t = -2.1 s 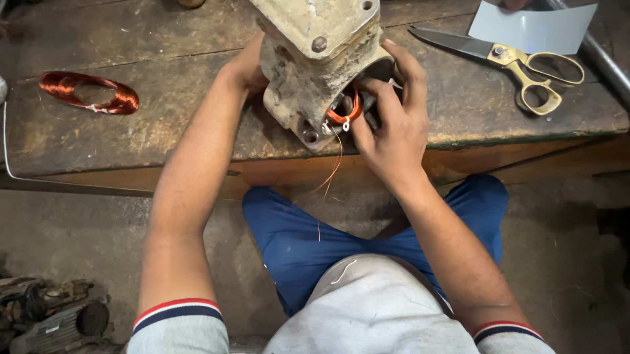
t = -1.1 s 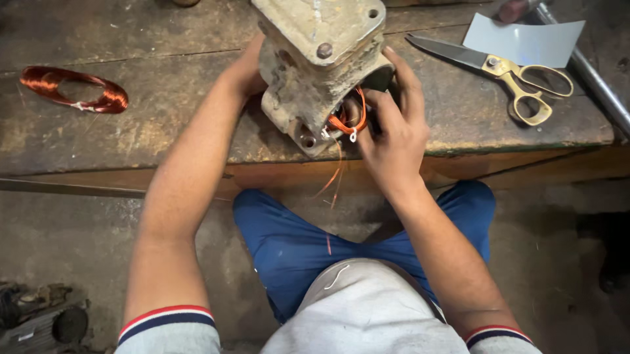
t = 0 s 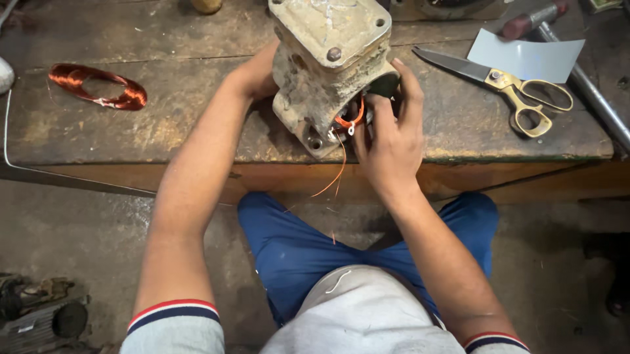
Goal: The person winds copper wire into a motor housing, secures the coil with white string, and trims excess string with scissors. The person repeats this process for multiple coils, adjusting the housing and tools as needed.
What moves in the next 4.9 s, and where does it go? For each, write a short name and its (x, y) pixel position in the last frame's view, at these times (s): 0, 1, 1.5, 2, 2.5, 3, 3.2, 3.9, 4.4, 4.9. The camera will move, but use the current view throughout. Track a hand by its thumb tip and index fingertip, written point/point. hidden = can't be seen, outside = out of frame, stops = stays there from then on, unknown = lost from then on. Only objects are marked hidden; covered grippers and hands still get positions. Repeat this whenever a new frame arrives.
beige metal motor housing: (330, 71) (328, 71) (327, 69) (329, 68) (331, 68) (333, 70) (333, 69) (329, 68) (330, 70) (322, 86)
copper wire coil: (349, 118) (344, 120) (347, 119) (343, 122) (344, 122) (348, 122) (344, 122) (340, 122) (345, 106) (341, 133)
left hand: (320, 59)/(335, 36) (321, 57)/(333, 31) (313, 41)/(327, 30) (315, 39)/(331, 32) (318, 54)/(330, 33) (317, 38)/(331, 27) (321, 48)/(334, 30) (312, 56)/(316, 38) (303, 43)/(319, 42) (228, 105)/(219, 98)
right hand: (365, 115)/(371, 98) (354, 108)/(360, 94) (356, 106)/(362, 94) (357, 113)/(361, 98) (361, 115)/(362, 99) (366, 103)/(378, 95) (365, 116)/(364, 100) (353, 130)/(367, 105) (336, 120)/(361, 97) (491, 151)/(514, 132)

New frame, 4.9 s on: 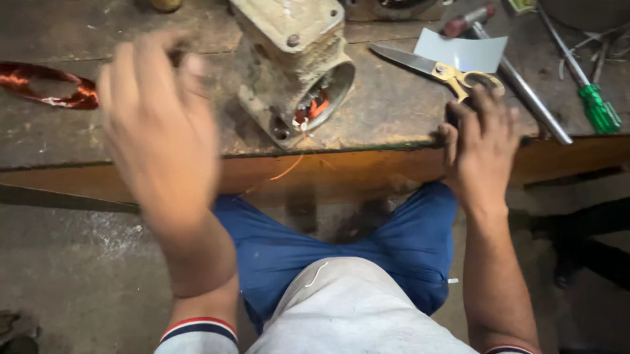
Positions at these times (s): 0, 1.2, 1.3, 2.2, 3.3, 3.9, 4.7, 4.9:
brass-handled scissors: (446, 73) (408, 226) (405, 231) (410, 178) (460, 99) (443, 78) stops
pale blue insulation sheet: (460, 52) (448, 127) (442, 128) (463, 124) (423, 88) (412, 84) stops
small insulation paper strip: hidden hidden hidden hidden hidden (364, 191) (342, 147) (326, 99)
left hand: (197, 86)/(188, 79) (415, 168)/(410, 125) (396, 158)/(407, 127) (405, 124)/(404, 112) (402, 93)/(395, 82) (356, 192)/(361, 179) (325, 175)/(306, 156) (320, 181)/(300, 158)
right hand: (439, 128)/(456, 110) (405, 261)/(408, 268) (403, 262)/(410, 270) (396, 219)/(397, 216) (477, 135)/(486, 131) (373, 194)/(373, 175) (358, 154)/(363, 147) (343, 112)/(349, 107)

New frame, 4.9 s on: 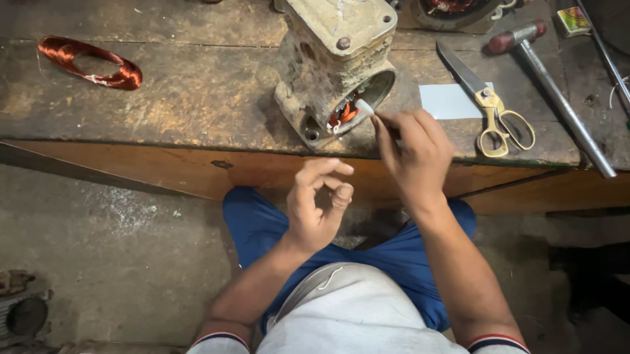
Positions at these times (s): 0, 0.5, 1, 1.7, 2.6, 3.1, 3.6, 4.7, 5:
beige metal motor housing: (337, 67) (337, 67) (337, 67) (337, 67) (344, 71) (350, 71) (351, 73) (351, 62) (351, 62)
copper wire coil: (345, 113) (345, 113) (345, 113) hidden (351, 106) (352, 113) (352, 113) (359, 105) (361, 109)
left hand: (348, 188)/(332, 163) (363, 200)/(356, 179) (378, 216)/(375, 196) (343, 121)/(337, 113) (339, 114)/(345, 101) (372, 74)/(415, 27) (370, 35)/(375, 21) (338, 130)/(342, 123) (345, 128)/(286, 96)
right hand: (380, 122)/(387, 118) (372, 114)/(373, 101) (367, 104)/(361, 84) (348, 136)/(350, 109) (353, 144)/(349, 113) (418, 184)/(425, 168) (402, 179)/(407, 169) (377, 128)/(367, 110) (402, 110)/(438, 77)

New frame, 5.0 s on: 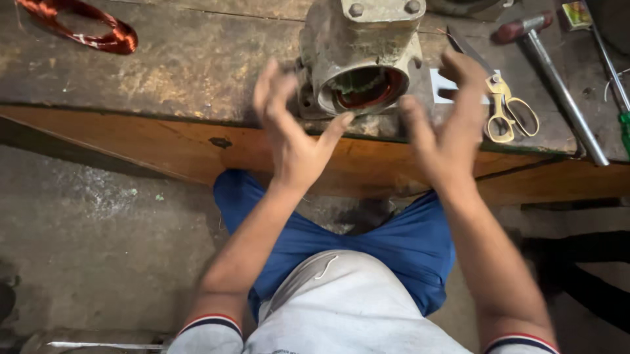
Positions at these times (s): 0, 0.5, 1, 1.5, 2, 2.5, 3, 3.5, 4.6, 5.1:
beige metal motor housing: (360, 47) (356, 55) (363, 56) (358, 56) (357, 47) (367, 30) (349, 46) (357, 39) (332, 55) (332, 56)
copper wire coil: (366, 97) (356, 100) (362, 105) (358, 101) (354, 95) (354, 95) (354, 95) (359, 84) (323, 102) (319, 100)
left hand: (347, 117)/(289, 80) (358, 112)/(294, 57) (352, 111)/(294, 60) (345, 107)/(292, 61) (309, 74)/(296, 36) (404, 78)/outside (320, 102)/(289, 12) (338, 102)/(347, 87) (294, 87)/(282, 53) (306, 94)/(281, 56)
right hand: (407, 101)/(445, 68) (379, 101)/(424, 59) (381, 102)/(431, 63) (380, 100)/(426, 62) (371, 132)/(412, 65) (377, 199)/(384, 163) (397, 177)/(404, 160) (344, 110)/(345, 94) (330, 124)/(328, 106) (327, 118)/(328, 102)

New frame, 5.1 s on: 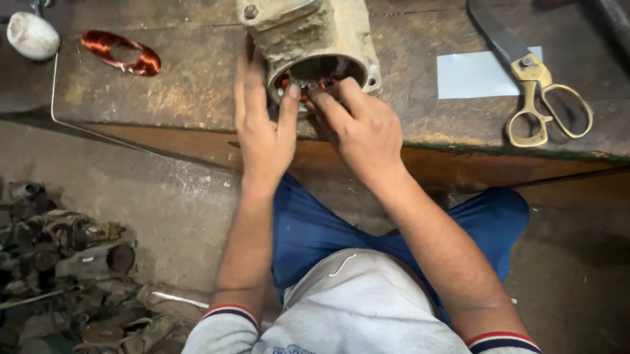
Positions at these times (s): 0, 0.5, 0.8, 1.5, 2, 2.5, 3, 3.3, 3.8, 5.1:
beige metal motor housing: (310, 41) (315, 44) (316, 39) (315, 33) stops
copper wire coil: (305, 91) (306, 93) (305, 84) (294, 79) (318, 92) (312, 98) (311, 83) (326, 89) stops
left hand: (292, 86)/(259, 51) (288, 86)/(263, 53) (292, 88)/(265, 54) (288, 96)/(295, 82) (282, 98)/(299, 77) (305, 126)/(261, 91) (292, 150)/(290, 127) (305, 143)/(304, 119) (122, 103)/(120, 96) (77, 127)/(79, 114)
right hand: (317, 110)/(315, 93) (319, 110)/(312, 90) (323, 115)/(311, 84) (319, 96)/(323, 88) (320, 101)/(323, 89) (336, 135)/(336, 110) (308, 126)/(298, 103) (334, 165)/(321, 149) (491, 167)/(496, 163) (402, 245)/(403, 235)

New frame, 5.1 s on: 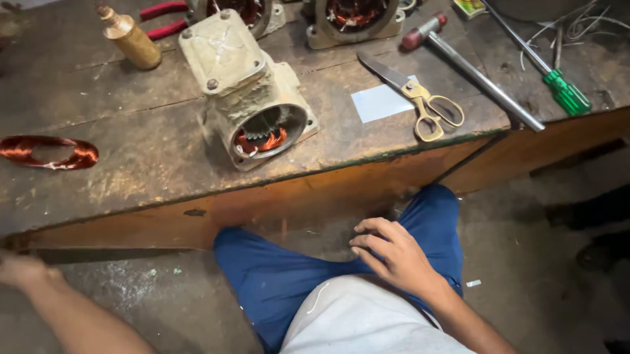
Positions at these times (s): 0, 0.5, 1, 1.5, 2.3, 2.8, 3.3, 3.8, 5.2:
copper wire coil: (261, 143) (261, 143) (261, 143) (261, 143) (261, 143) (261, 143) (250, 138) (247, 138) (254, 140)
white string: hidden (173, 233) (182, 263) (158, 256) (166, 254) (160, 256) (170, 235) (172, 233) (157, 234)
left hand: outside (288, 258)/(290, 246) (205, 256)/(213, 246) (314, 273)/(307, 250) (269, 204)/(267, 193) (273, 195)/(269, 188) (253, 171)/(246, 155) (252, 163)/(241, 146) (254, 168)/(248, 155)
right hand: (359, 254)/(357, 245) (297, 259)/(279, 227) (413, 256)/(414, 259) (340, 265)/(341, 258) (420, 281)/(413, 270) (336, 218)/(335, 216) (269, 142)/(270, 128) (267, 136)/(268, 122) (277, 154)/(279, 152)

